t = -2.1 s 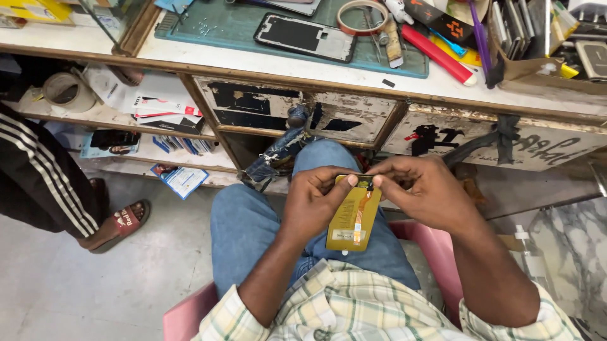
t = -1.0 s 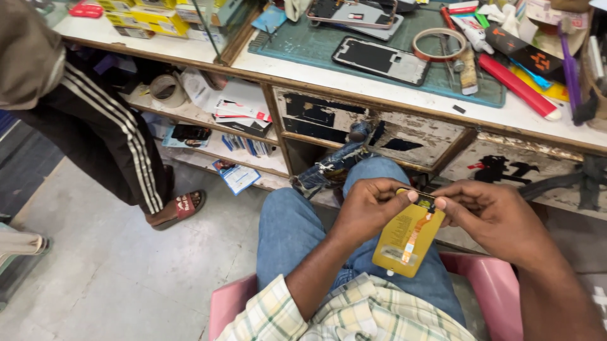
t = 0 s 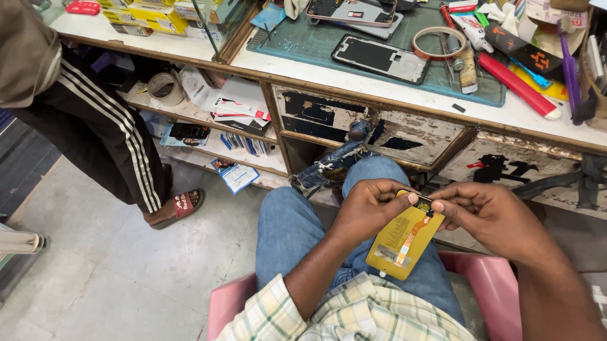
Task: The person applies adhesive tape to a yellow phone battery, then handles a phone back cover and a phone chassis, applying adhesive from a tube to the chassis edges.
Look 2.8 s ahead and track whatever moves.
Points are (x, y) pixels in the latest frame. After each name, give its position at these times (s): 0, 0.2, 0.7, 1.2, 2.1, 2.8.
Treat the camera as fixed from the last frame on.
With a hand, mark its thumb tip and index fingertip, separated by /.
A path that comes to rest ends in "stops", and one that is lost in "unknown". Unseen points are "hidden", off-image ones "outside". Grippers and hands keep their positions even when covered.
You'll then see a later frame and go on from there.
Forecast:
yellow phone battery with flex cable: (405, 237) (404, 236) (403, 225) (405, 227) (416, 229) (386, 168)
left hand: (415, 197)/(416, 198) (415, 196)/(416, 197) (410, 210)/(414, 205) (407, 213)/(414, 210) (390, 217)/(394, 214) (369, 155)/(374, 150)
right hand: (440, 208)/(429, 202) (440, 208)/(430, 203) (444, 202)/(436, 199) (441, 199)/(434, 195) (482, 197)/(474, 189) (410, 202)/(393, 130)

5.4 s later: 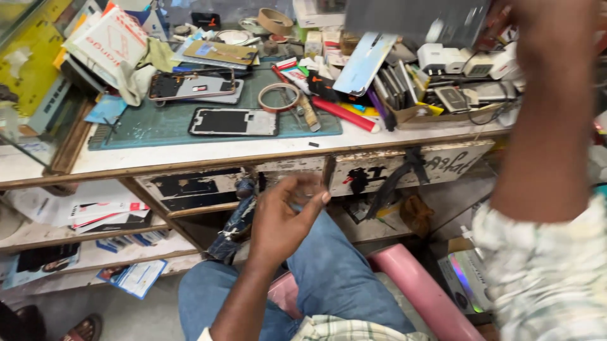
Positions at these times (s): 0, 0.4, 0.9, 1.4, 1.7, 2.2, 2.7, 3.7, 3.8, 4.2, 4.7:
dark green phone back cover: (415, 17) (380, 157) (365, 196) (353, 197) (347, 200) (352, 206) (346, 209) stops
small camera lens piece with round white sticker: hidden (399, 169) hidden hidden hidden (373, 160) (358, 175) (347, 181) stops
left hand: (327, 197)/(319, 176) (372, 206)/(355, 136) (352, 195)/(365, 187) (348, 191)/(348, 176) (348, 190)/(345, 175) (351, 191)/(351, 182) (339, 185)/(342, 176) (345, 191)/(343, 178) stops
right hand: outside (424, 128)/(426, 130) (391, 176)/(385, 155) (367, 177)/(376, 152) (361, 187)/(362, 163) (385, 162)/(385, 158) (377, 175)/(373, 164) (353, 186)/(353, 173) stops

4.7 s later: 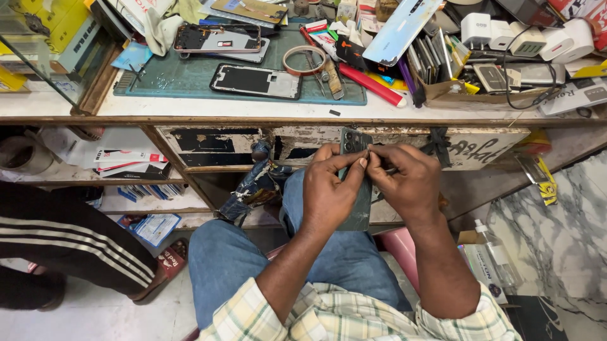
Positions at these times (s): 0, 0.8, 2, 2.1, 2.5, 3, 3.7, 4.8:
dark green phone back cover: (356, 182) (357, 180) (363, 178) (364, 176) (363, 176) (365, 181) (373, 183) (365, 179)
small camera lens piece with round white sticker: (364, 153) (367, 155) (370, 158) (371, 157) (369, 157) (375, 164) (382, 165) (374, 160)
left hand: (361, 162)/(363, 152) (360, 156)/(360, 154) (367, 155)/(366, 155) (367, 154)/(365, 153) (367, 155)/(364, 153) (373, 163)/(368, 160) (380, 166)/(377, 163) (373, 158)/(368, 159)
right hand: (369, 155)/(373, 144) (375, 163)/(373, 150) (382, 161)/(398, 135) (383, 160)/(396, 137) (380, 161)/(391, 146) (397, 148)/(395, 142) (401, 150)/(401, 148) (391, 162)/(392, 159)

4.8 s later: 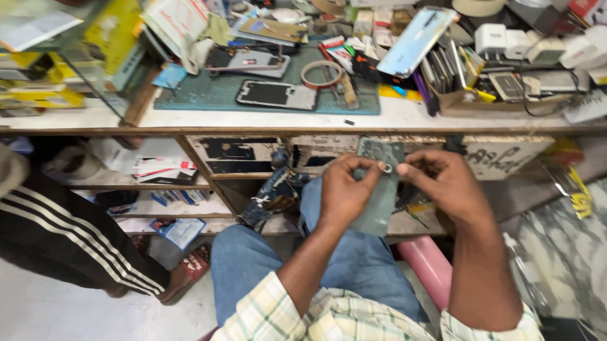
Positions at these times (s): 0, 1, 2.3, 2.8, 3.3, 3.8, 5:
dark green phone back cover: (376, 188) (376, 180) (372, 182) (374, 181) (373, 180) (371, 178) (367, 178)
small camera lens piece with round white sticker: (383, 169) (381, 157) (376, 160) (378, 160) (377, 159) (376, 158) (367, 158)
left hand: (382, 167)/(377, 167) (375, 160)/(379, 153) (377, 168)/(375, 161) (380, 167)/(376, 161) (381, 167)/(378, 161) (378, 166)/(376, 158) (365, 158)/(369, 161)
right hand: (401, 171)/(402, 167) (386, 169)/(393, 153) (385, 167)/(387, 151) (385, 162)/(389, 150) (389, 167)/(389, 150) (389, 163)/(388, 148) (394, 159)/(397, 143)

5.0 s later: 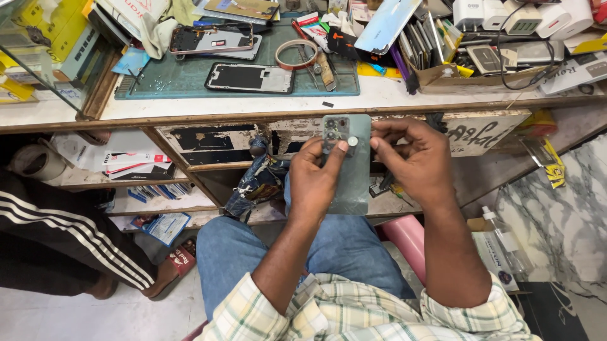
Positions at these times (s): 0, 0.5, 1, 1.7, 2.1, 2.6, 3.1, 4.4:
dark green phone back cover: (347, 165) (352, 158) (363, 156) (414, 117) (423, 118) (388, 113) (432, 74) outside
small camera lens piece with round white sticker: (346, 144) (333, 144) (320, 149) (348, 168) (332, 162) (314, 155) (297, 148) (327, 143)
left hand: (344, 144)/(349, 146) (331, 144)/(336, 140) (318, 145)/(326, 132) (350, 169)/(343, 167) (381, 163)/(373, 149) (346, 157)/(339, 139) (303, 144)/(303, 136) (323, 138)/(330, 122)
right hand: (374, 143)/(376, 126) (368, 151)/(371, 123) (380, 149)/(383, 120) (432, 118)/(452, 87) (439, 116)/(457, 92) (408, 120)/(423, 95) (454, 62)/(479, 36) outside

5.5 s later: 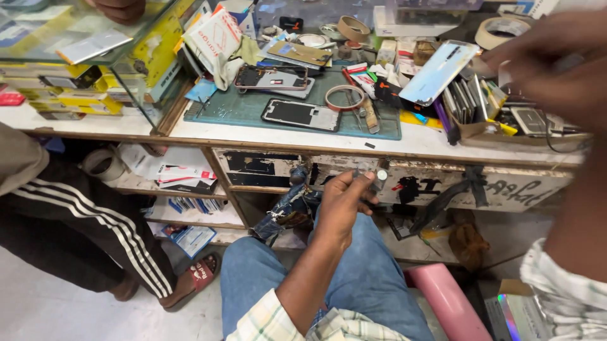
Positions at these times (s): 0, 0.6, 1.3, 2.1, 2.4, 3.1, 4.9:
dark green phone back cover: hidden hidden hidden outside outside (405, 11) hidden
small camera lens piece with round white sticker: (374, 177) (379, 176) (383, 186) (378, 190) (379, 189) (356, 177) hidden
left hand: (369, 174)/(375, 178) (376, 180)/(378, 189) (383, 189)/(383, 185) (380, 193)/(380, 191) (379, 191)/(380, 191) (358, 177)/(359, 181) unknown
right hand: (468, 94)/(476, 87) (398, 188)/(399, 171) (403, 191)/(406, 177) outside outside outside (406, 146)/(404, 136)

